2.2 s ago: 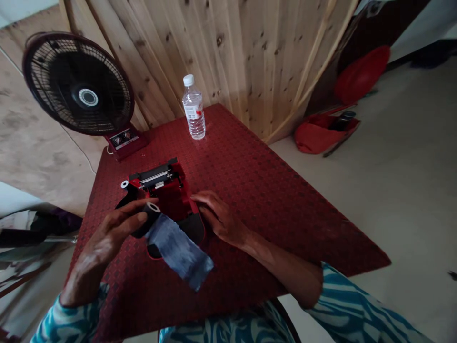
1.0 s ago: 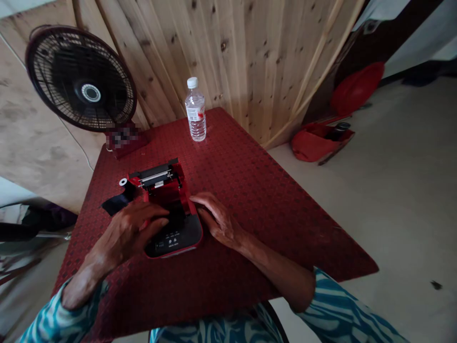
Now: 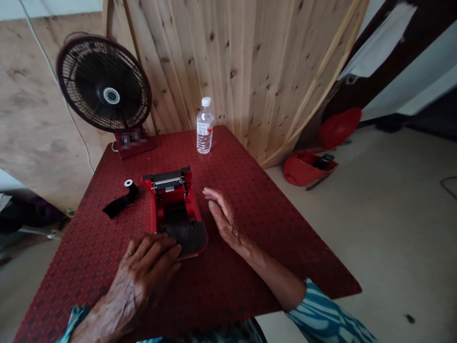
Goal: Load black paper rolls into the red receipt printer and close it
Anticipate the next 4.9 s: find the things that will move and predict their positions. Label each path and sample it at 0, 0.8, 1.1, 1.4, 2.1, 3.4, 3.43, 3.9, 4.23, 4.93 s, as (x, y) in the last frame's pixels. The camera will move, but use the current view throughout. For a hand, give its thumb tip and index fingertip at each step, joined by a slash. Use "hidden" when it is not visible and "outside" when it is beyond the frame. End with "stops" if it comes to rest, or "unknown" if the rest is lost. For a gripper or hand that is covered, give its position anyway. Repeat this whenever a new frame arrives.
left hand: (173, 259)/(181, 250) (165, 264)/(177, 255) (160, 263)/(152, 229) (163, 261)/(155, 229) (153, 231)/(150, 212) (153, 232)/(155, 215) (154, 232)/(155, 215) (152, 230)/(150, 210) (160, 222)/(159, 213) (170, 212)/(179, 213)
right hand: (210, 202)/(202, 190) (196, 207)/(198, 212) (197, 206)/(192, 199) (198, 208)/(191, 199) (204, 205)/(195, 195) (203, 200)/(196, 194) (203, 200)/(196, 194) (203, 200)/(196, 193) (212, 195)/(202, 190) (208, 194)/(200, 192)

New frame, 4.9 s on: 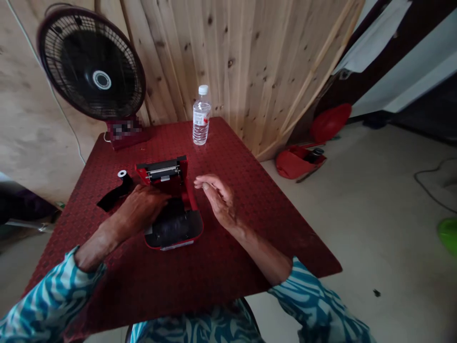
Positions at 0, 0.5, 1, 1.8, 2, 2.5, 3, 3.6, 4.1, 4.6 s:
black paper roll: (170, 207) (169, 206) (102, 221) (111, 225) stops
black paper roll: (126, 178) (126, 178) (126, 178) (126, 178) (125, 179) (130, 210) (169, 201) (170, 206) (179, 202) (177, 200)
left hand: (167, 202)/(175, 202) (170, 206)/(173, 202) (102, 225)/(102, 212) (108, 174)/(111, 171) (126, 180)/(127, 176) (124, 210)/(130, 192) (165, 205)/(170, 196) (166, 203)/(173, 201) (167, 238)/(174, 219) (166, 235)/(177, 232)

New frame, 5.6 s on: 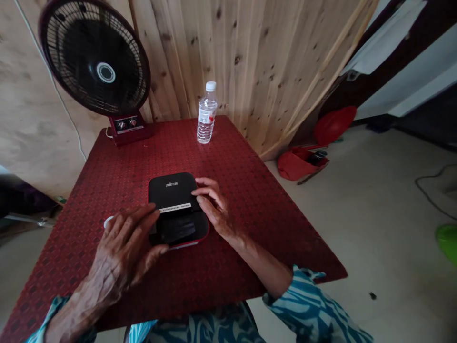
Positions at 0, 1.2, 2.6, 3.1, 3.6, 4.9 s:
left hand: (162, 245)/(162, 220) (148, 256)/(139, 222) (155, 223)/(149, 201) (155, 222)/(152, 203) (154, 225)/(157, 204) (175, 211)/(185, 202)
right hand: (199, 199)/(193, 197) (202, 197)/(195, 189) stops

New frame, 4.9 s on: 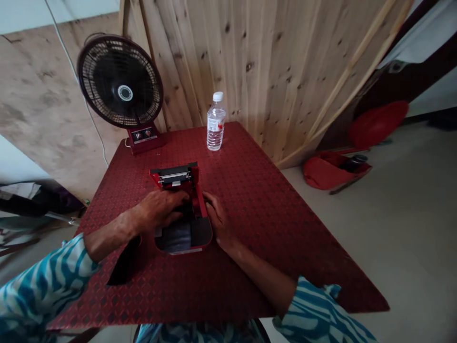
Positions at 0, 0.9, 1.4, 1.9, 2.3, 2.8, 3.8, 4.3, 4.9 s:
black paper roll: (131, 250) (131, 250) (124, 225) (124, 228) (176, 206) (184, 210) (187, 209) (177, 209) hidden
black paper roll: (180, 210) (150, 176) stops
left hand: (180, 215)/(190, 206) (151, 179)/(149, 171) (129, 237)/(128, 219) (129, 234)/(137, 215) (171, 219)/(175, 196) (179, 208)/(184, 202) (175, 238)/(185, 239) (171, 254)/(185, 247) (162, 249)/(162, 221)
right hand: (207, 203)/(199, 192) (206, 201)/(200, 193) (206, 202)/(201, 194) (206, 202)/(201, 193) (206, 201)/(199, 192) (206, 202)/(199, 191) (206, 201)/(199, 191) (206, 166)/(196, 163) (201, 198)/(197, 190)

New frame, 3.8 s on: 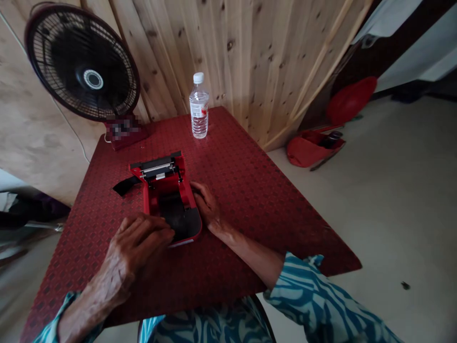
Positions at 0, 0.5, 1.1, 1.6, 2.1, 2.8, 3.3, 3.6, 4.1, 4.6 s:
red and black receipt printer: (169, 201) (171, 201) (171, 209) (172, 210) (174, 210) (172, 210) (172, 211) (172, 210) (168, 205) (169, 205)
black paper roll: (170, 204) (161, 206) hidden hidden hidden hidden hidden hidden (169, 207) (169, 206)
left hand: (163, 235)/(173, 235) (160, 252)/(175, 243) (150, 249)/(148, 220) (139, 233)/(142, 212) (146, 222)/(147, 201) (146, 223)/(146, 197) unknown
right hand: (194, 192)/(186, 183) (190, 156)/(181, 154) (188, 190)/(183, 182) (193, 191)/(186, 179) stops

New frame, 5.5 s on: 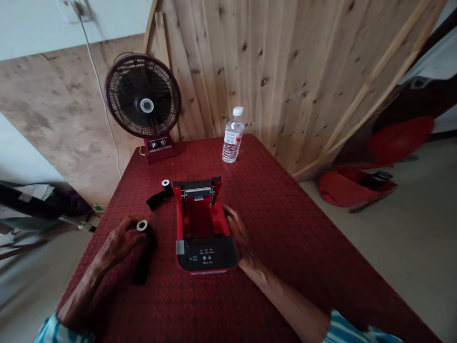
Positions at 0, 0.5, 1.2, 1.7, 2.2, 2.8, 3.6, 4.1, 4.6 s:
black paper roll: (167, 188) (167, 186) (187, 228) (205, 226) (215, 230) (210, 229) hidden hidden hidden
left hand: (147, 232)/(144, 223) (163, 187)/(163, 183) (174, 230)/(180, 213) (199, 223)/(202, 217) (198, 247)/(201, 235) (199, 278)/(210, 269) (177, 256)/(183, 235) (168, 247)/(174, 229) (183, 242)/(178, 221)
right hand: (229, 215)/(220, 205) (228, 213)/(219, 205) (228, 213)/(217, 203) (226, 214)/(217, 203) (227, 214)/(218, 203) (230, 205)/(221, 194) (225, 215)/(221, 204) (230, 218)/(221, 203) (230, 218)/(220, 207)

